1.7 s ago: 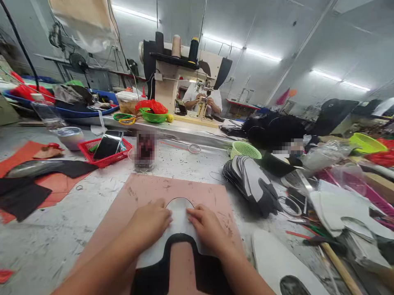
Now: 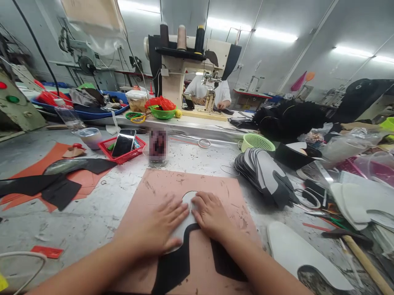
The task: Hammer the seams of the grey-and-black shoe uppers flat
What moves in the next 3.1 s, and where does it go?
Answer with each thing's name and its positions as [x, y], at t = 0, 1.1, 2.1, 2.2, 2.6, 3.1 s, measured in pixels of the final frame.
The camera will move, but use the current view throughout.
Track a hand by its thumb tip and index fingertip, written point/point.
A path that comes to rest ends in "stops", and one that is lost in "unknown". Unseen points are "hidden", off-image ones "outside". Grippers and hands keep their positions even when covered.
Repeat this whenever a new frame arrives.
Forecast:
grey-and-black shoe upper: [188, 216] [192, 225] [191, 227] [190, 226] [189, 225] [187, 227]
left hand: [181, 241]/[191, 212] outside/[178, 294] outside/[176, 293] outside/[175, 294] outside [174, 286]/[170, 285]
right hand: [195, 209]/[191, 200] [170, 262]/[169, 268] [171, 266]/[171, 274] [171, 270]/[172, 281] [173, 256]/[172, 259] [196, 193]/[199, 190]

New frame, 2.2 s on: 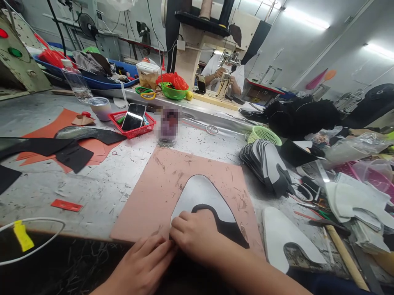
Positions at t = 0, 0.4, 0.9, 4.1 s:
grey-and-black shoe upper: [202, 195] [201, 194] [197, 196] [276, 156]
black shoe upper: [14, 149] [14, 149] [14, 149] [160, 141]
left hand: [168, 260]/[181, 248] [173, 268]/[178, 251] [180, 243]/[176, 242] [129, 148]/[124, 129]
right hand: [177, 231]/[178, 239] [179, 221]/[178, 223] [202, 172]/[205, 170] unknown

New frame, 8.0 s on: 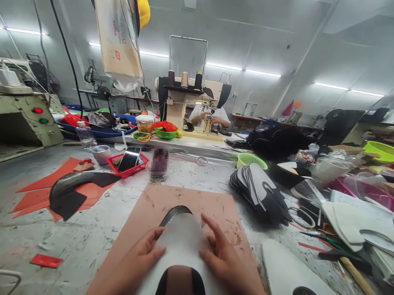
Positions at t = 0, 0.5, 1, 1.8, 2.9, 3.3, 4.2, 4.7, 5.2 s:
black shoe upper: [177, 212] [179, 241] [180, 240] [181, 238] [178, 241] [172, 248] [175, 246] [171, 246] [157, 262]
light grey lining piece: [182, 242] [179, 226] [179, 225] [190, 228] [180, 227] [173, 229] [181, 228] [179, 229] [176, 228]
left hand: [169, 246]/[170, 229] [167, 227]/[173, 220] [167, 226]/[172, 219] [186, 222]/[192, 221] [177, 223]/[185, 214] outside/[159, 266] outside outside outside
right hand: [199, 247]/[197, 220] [190, 225]/[183, 218] [190, 226]/[183, 218] [210, 251]/[205, 250] [184, 226]/[176, 205] [168, 243]/[172, 213] [148, 268]/[144, 276] [146, 280]/[145, 287] [171, 231]/[170, 233]

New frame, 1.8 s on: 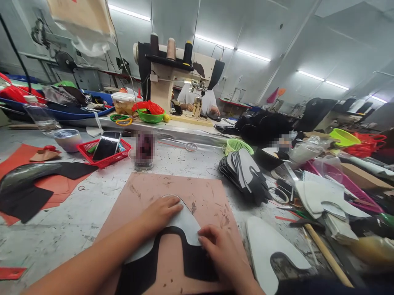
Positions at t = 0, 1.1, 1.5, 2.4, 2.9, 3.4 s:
black shoe upper: [171, 230] [168, 234] [161, 243] [166, 242] [161, 242] [145, 261]
light grey lining piece: [180, 218] [170, 218] [161, 221] [171, 220] [168, 221] [165, 221]
left hand: [175, 212]/[182, 210] [166, 215]/[174, 204] outside/[148, 261] outside/[134, 294] outside outside
right hand: [201, 238]/[196, 237] [174, 216]/[164, 196] [156, 236]/[160, 205] [135, 265]/[131, 273] [134, 277]/[132, 284] [159, 223]/[158, 225]

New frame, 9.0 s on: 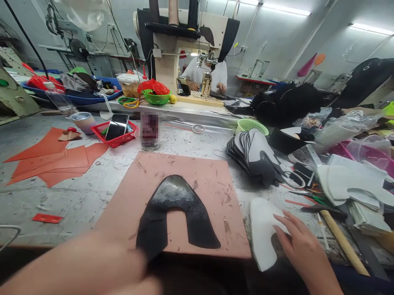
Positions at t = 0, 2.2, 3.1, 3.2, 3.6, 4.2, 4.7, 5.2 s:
black shoe upper: hidden [172, 197] [173, 208] [173, 208] [173, 207] [174, 207] stops
light grey lining piece: [267, 220] [262, 224] [172, 194] [172, 194] [172, 194] [174, 192] [185, 194] [182, 194]
right hand: [276, 225]/[273, 216] [261, 217]/[242, 215] [181, 190]/[174, 185] [181, 191]/[174, 185] [182, 190]/[173, 185] [181, 188]/[173, 184] [203, 210]/[197, 210] [205, 223]/[188, 207]

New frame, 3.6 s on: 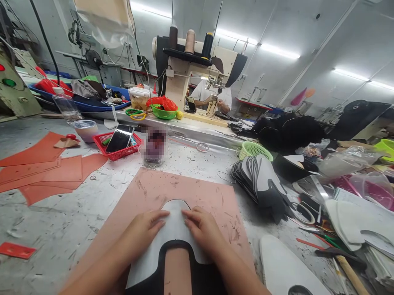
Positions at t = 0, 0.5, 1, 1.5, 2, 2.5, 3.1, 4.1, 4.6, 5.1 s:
black shoe upper: [177, 243] [178, 242] [182, 239] [179, 239] [178, 246] [166, 257] [162, 273] [165, 265] [181, 250] [158, 282]
light grey lining piece: [176, 224] [178, 222] [190, 225] [187, 224] [170, 226] [180, 220] [178, 225] [176, 225] [180, 228] [164, 241]
left hand: [163, 220]/[170, 214] [166, 217]/[171, 218] [181, 221]/[193, 214] [184, 216]/[191, 213] [159, 213]/[164, 215] outside outside outside/[166, 269] outside outside
right hand: [188, 221]/[178, 212] [187, 217]/[178, 211] [213, 250]/[205, 250] [214, 268]/[193, 243] [181, 226]/[169, 213] [165, 248]/[155, 223] [158, 294]/[145, 251] [166, 255]/[165, 212] outside/[123, 273] [169, 234]/[171, 210]

